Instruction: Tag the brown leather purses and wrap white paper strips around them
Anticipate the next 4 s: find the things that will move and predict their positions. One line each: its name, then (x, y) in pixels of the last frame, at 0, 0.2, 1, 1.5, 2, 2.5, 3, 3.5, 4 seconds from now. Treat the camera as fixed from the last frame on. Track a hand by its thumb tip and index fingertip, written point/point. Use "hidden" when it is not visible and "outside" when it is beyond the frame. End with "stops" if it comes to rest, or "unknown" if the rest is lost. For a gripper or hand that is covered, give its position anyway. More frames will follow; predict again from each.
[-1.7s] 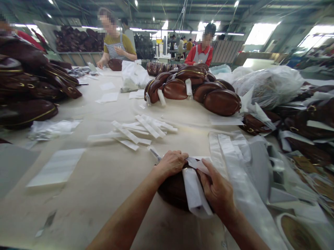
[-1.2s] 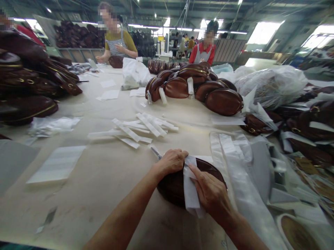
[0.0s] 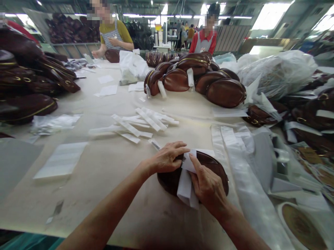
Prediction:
brown leather purse: (192, 176) (192, 173) (191, 173) (193, 173) (192, 172) (193, 175) (192, 173) (192, 163) (193, 161)
wide white paper strip: (188, 175) (188, 174) (190, 175) (191, 175) (190, 170) (191, 172) (190, 170) (190, 161) (190, 160)
left hand: (179, 160)/(191, 153) (181, 169)/(191, 169) (182, 173)/(191, 169) (184, 178)/(193, 169) (188, 182)/(192, 183) (186, 198)/(192, 185) (185, 193)/(192, 184) (187, 176)/(192, 170) (186, 177)/(192, 172)
right hand: (194, 171)/(191, 154) (195, 172)/(191, 154) (199, 184)/(198, 185) (199, 183)/(199, 172) (195, 187)/(189, 182) (197, 199)/(189, 184) (205, 198)/(191, 186) (203, 183)/(192, 171) (200, 181)/(191, 174)

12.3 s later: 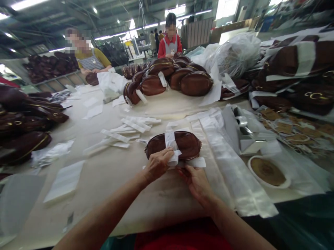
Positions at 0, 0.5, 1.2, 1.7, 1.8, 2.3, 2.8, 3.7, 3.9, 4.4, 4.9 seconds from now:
left hand: (173, 160)/(175, 154) (171, 165)/(176, 155) (169, 164)/(175, 156) (171, 164)/(175, 157) (171, 165)/(175, 157) (169, 168)/(174, 157) (172, 164)/(173, 159) (170, 164)/(174, 160) (171, 165)/(175, 163) (173, 167)/(176, 164) (169, 172)/(174, 169)
right hand: (183, 164)/(185, 165) (185, 161)/(185, 161) (189, 180)/(181, 180) (182, 184)/(175, 184) (181, 179)/(175, 181) (180, 178)/(175, 179) (183, 180)/(176, 182) (185, 192)/(176, 193) (185, 192)/(175, 193) (180, 180)/(173, 183) (175, 154)/(169, 156)

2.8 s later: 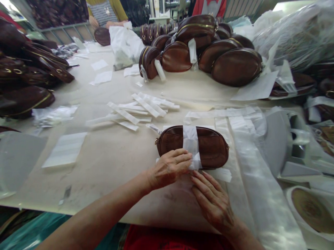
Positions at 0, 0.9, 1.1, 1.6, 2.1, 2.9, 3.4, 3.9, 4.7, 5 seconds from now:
left hand: (191, 170)/(193, 165) (188, 170)/(195, 167) (189, 172)/(194, 169) (189, 172)/(194, 169) (184, 177)/(189, 174) (189, 174)/(188, 171) (191, 173)/(190, 164) (187, 169)/(193, 160) (189, 169)/(194, 160) (188, 168)/(196, 160)
right hand: (201, 194)/(191, 192) (202, 211)/(188, 206) (203, 211)/(188, 207) (206, 203)/(191, 200) (198, 161)/(190, 161) (192, 150)/(191, 154) (190, 148)/(192, 155) (191, 146)/(192, 155) outside/(330, 167) (320, 160)/(313, 166)

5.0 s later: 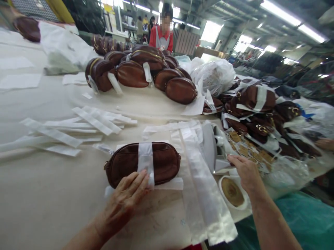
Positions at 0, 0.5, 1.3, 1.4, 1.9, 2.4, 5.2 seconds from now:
brown leather purse: (144, 165) (142, 165) (149, 164) (150, 164) (151, 165) (148, 163) (143, 168)
wide white paper strip: (146, 163) (145, 163) (149, 163) (151, 162) (152, 163) (149, 157) (145, 162)
small piece of clear tape: hidden (238, 181) (183, 203) (162, 183) (146, 166) hidden hidden
left hand: (144, 188)/(150, 177) (145, 188)/(152, 176) (146, 190)/(148, 178) (146, 190)/(148, 178) (145, 191)/(148, 180) (146, 190)/(146, 179) (167, 199)/(175, 191)
right hand: (228, 156)/(226, 160) (245, 183)/(242, 184) (171, 202)/(185, 207) (160, 185)/(172, 193) (147, 157)/(149, 157) (148, 170)/(139, 168) (295, 123)/(289, 124)

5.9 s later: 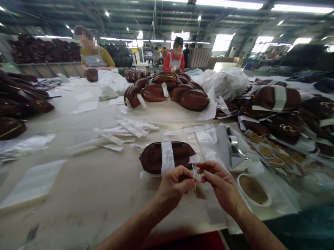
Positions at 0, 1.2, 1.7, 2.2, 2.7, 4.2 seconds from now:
brown leather purse: (168, 158) (168, 158) (173, 161) (175, 161) (173, 162) (164, 161)
wide white paper strip: (168, 158) (168, 158) (173, 160) (178, 163) (176, 162) (170, 169)
hang tag with white string: (199, 182) (158, 201) (152, 167) (145, 156) (153, 157) (157, 163)
left hand: (196, 181)/(192, 182) (148, 174)/(150, 178) (139, 157)/(144, 157) (139, 156)/(143, 149) (138, 162)/(140, 159) unknown
right hand: (205, 172)/(201, 167) (153, 180)/(155, 186) (141, 149)/(148, 156) (130, 147)/(141, 150) (139, 149)/(143, 154) (136, 153)/(140, 152)

